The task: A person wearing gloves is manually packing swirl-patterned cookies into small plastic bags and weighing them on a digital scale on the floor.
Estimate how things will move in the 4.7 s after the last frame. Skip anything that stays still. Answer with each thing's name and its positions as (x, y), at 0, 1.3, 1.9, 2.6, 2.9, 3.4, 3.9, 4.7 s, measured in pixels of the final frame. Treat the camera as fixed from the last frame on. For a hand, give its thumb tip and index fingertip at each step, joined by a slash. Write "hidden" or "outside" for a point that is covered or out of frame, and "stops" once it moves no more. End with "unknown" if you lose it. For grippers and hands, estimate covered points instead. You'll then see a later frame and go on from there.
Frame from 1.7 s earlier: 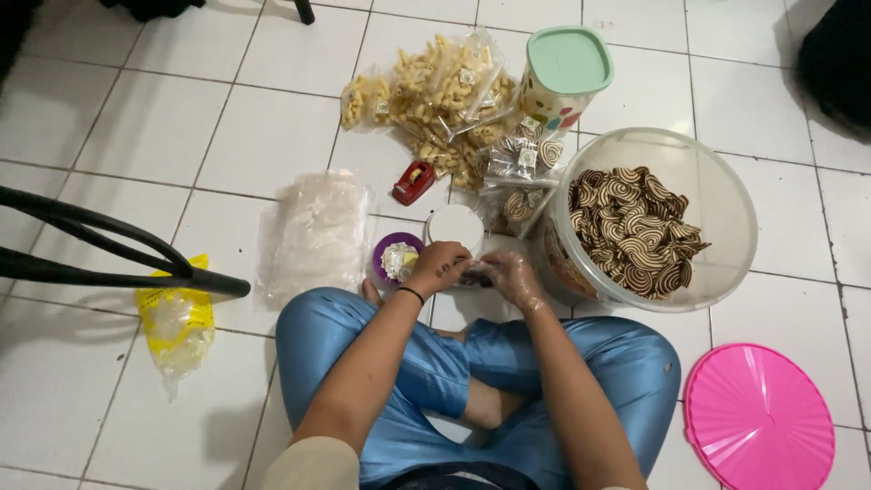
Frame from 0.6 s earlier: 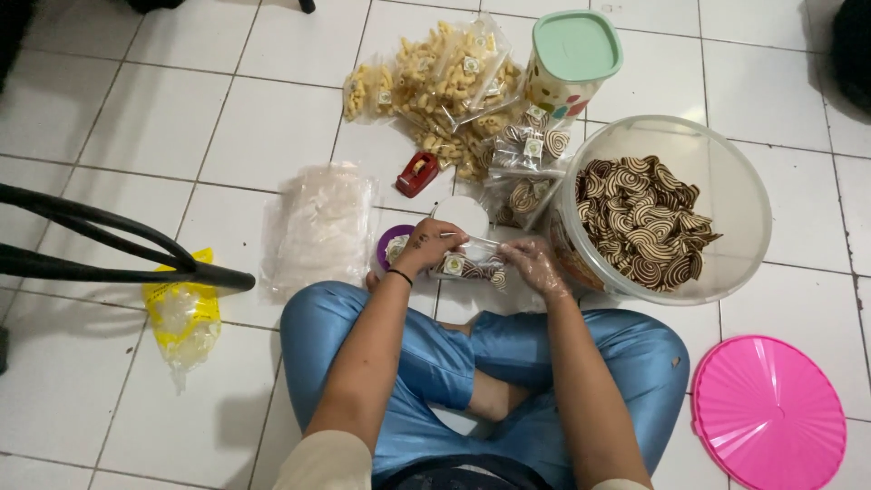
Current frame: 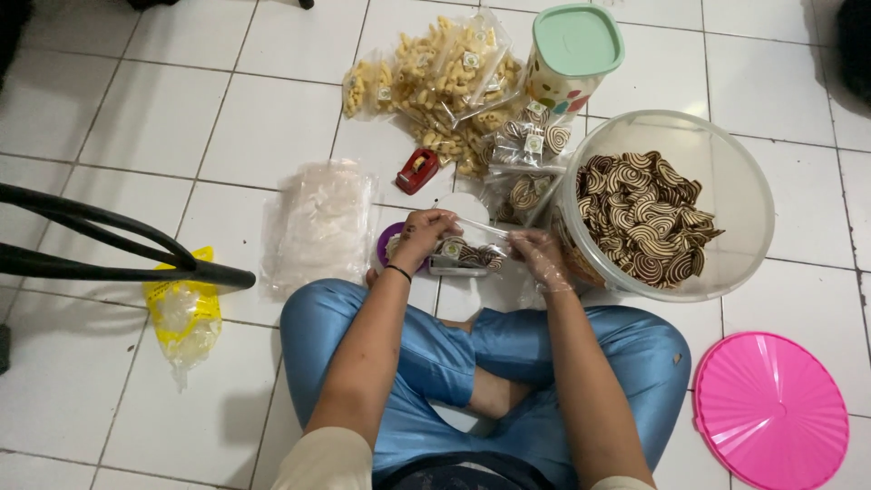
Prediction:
small clear bag of swirl cookies: (470, 250) (527, 143) (521, 151) stops
left hand: (456, 218)/(460, 219) (566, 179)/(548, 148) (432, 194)/(431, 182) (382, 185)/(386, 183) (364, 166)/(372, 169) (361, 164)/(371, 168) (363, 162)/(371, 168) (290, 209)/(294, 218)
right hand: (508, 236)/(509, 236) (492, 235)/(486, 241) (490, 243)/(488, 247) (367, 270)/(363, 258) (339, 259)/(343, 257) (346, 242)/(346, 242) (339, 225)/(333, 224) (317, 231)/(311, 226)

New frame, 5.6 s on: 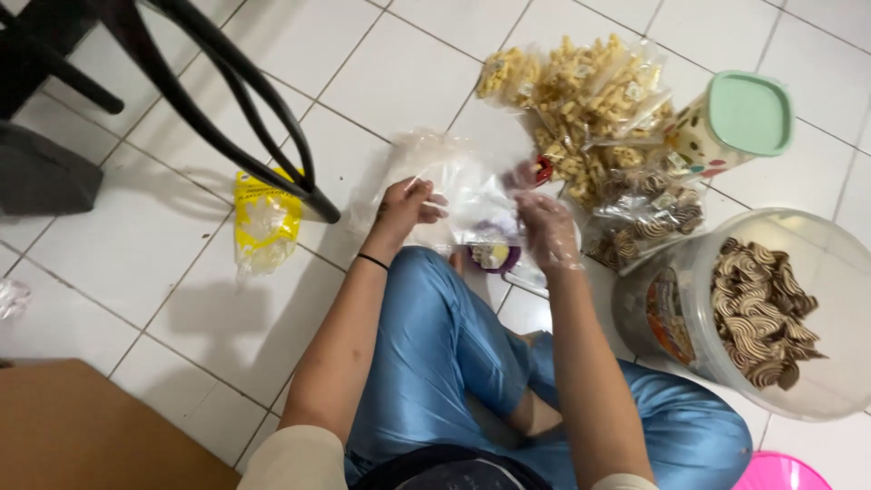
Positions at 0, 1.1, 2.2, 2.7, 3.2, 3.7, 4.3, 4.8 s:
empty clear plastic bag: (474, 207) (565, 245) (614, 240) (554, 243) (559, 241) (564, 239) (587, 256) (573, 237)
left hand: (429, 184)/(430, 193) (565, 255)/(559, 275) (548, 256)/(543, 265) (556, 239)/(558, 243) (557, 240)/(559, 249) (566, 246)/(563, 258) (564, 225)/(562, 234) (541, 224)/(541, 223)
right hand: (520, 200)/(522, 190) (563, 281)/(566, 282) (611, 270)/(619, 261) (567, 277)/(558, 267) (545, 283)/(556, 275) (555, 271)/(562, 263) (596, 263)/(603, 251) (587, 269)/(608, 248)

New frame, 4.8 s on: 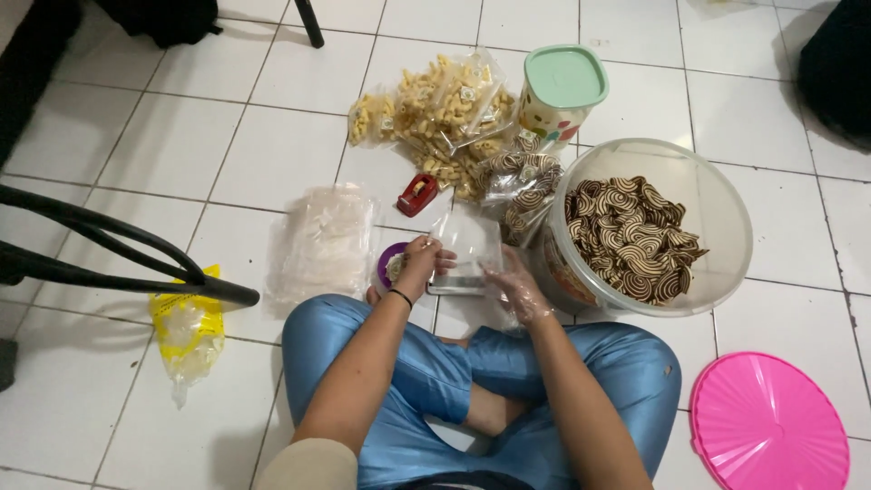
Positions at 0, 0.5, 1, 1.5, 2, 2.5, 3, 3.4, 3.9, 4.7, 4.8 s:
left hand: (439, 243)/(439, 243) (440, 250)/(446, 255) (453, 247)/(423, 233) (477, 265)/(473, 260) (458, 253)/(468, 258) (462, 255)/(472, 261) (477, 270)/(471, 288) (475, 275)/(477, 279) (456, 260)/(453, 278) stops
right hand: (482, 268)/(500, 244) (497, 266)/(497, 264) (492, 282)/(511, 247) (480, 277)/(477, 251) (478, 276)/(488, 261) (476, 274)/(478, 269) (474, 278)/(477, 274) (465, 286)/(464, 271) (459, 289)/(467, 264) (458, 288)/(466, 271) (458, 282)/(468, 268)

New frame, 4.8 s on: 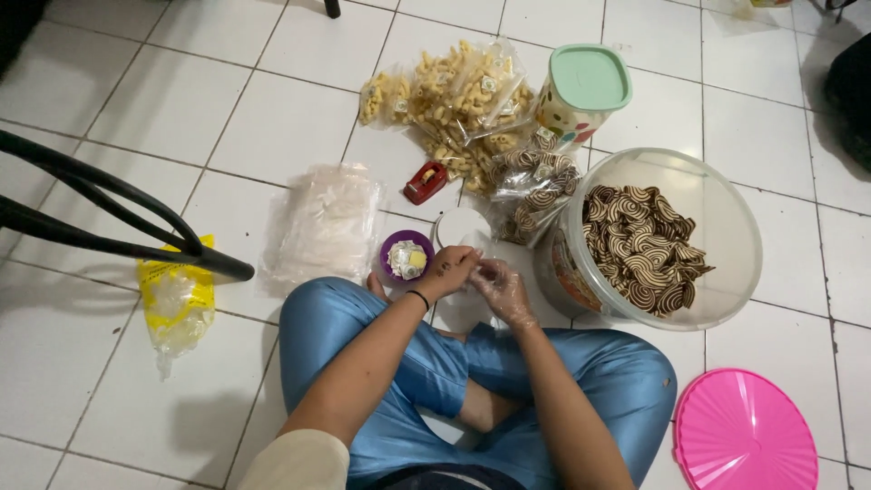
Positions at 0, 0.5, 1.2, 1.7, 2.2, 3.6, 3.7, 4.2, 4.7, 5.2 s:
empty clear plastic bag: (475, 245) (478, 252) (490, 248) (470, 236) (472, 233) (465, 240) (465, 243) (469, 285) stops
left hand: (475, 250)/(466, 269) (459, 222)/(453, 244) (496, 271)/(489, 273) (473, 265)/(482, 264) (471, 267)/(480, 256) (477, 255)/(468, 276) (481, 256)/(465, 279) (476, 258)/(475, 272) (481, 268)/(472, 278) (479, 261)/(466, 278)
right hand: (468, 275)/(478, 261) (500, 256)/(511, 258) (487, 267)/(492, 263) (475, 278)/(476, 259) (475, 276)/(484, 262) (473, 274)/(474, 269) (470, 280)/(474, 273) (483, 278)/(483, 281) (482, 272)/(480, 276) (474, 279)/(475, 276)

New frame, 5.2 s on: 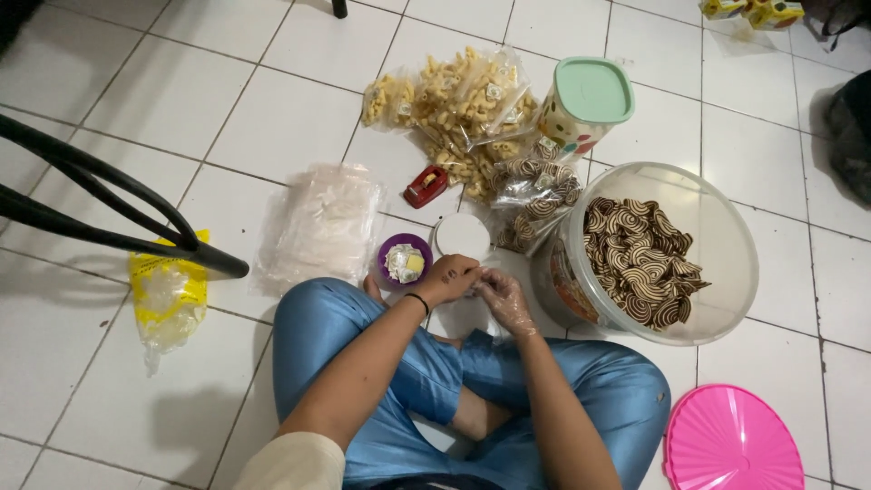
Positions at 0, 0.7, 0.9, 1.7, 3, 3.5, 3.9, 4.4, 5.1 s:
empty clear plastic bag: (470, 297) (471, 272) (476, 254) (475, 257) (472, 242) (483, 246) (478, 237) (471, 249) (472, 257)
left hand: (479, 268)/(466, 284) (481, 261)/(474, 279) (476, 261)/(472, 270) (476, 260)/(472, 269) (437, 220)/(445, 226) (445, 222)/(452, 236) (438, 220)/(438, 241) (471, 263)/(474, 271) (455, 255)/(462, 265)
right hand: (472, 285)/(473, 282) (471, 285)/(473, 275) (483, 283)/(479, 270) (473, 286)/(478, 278) (509, 268)/(516, 265) (524, 259)/(526, 266) (526, 263)/(529, 261) (477, 281)/(473, 275) (472, 281)/(465, 284)

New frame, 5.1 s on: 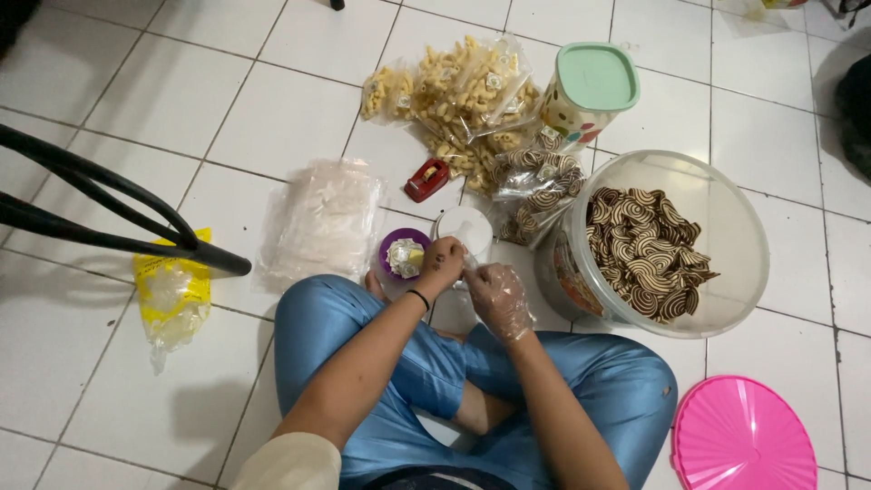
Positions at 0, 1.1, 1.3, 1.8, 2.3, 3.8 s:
left hand: (456, 244)/(464, 254) (451, 216)/(459, 243) (448, 222)/(456, 232) (446, 204)/(456, 214) (457, 240)/(467, 245) (475, 246)/(467, 266)
right hand: (472, 270)/(465, 273) (488, 258)/(492, 270) (488, 260)/(489, 270) (502, 256)/(503, 255) (509, 253)/(518, 251) (474, 273)/(470, 268)

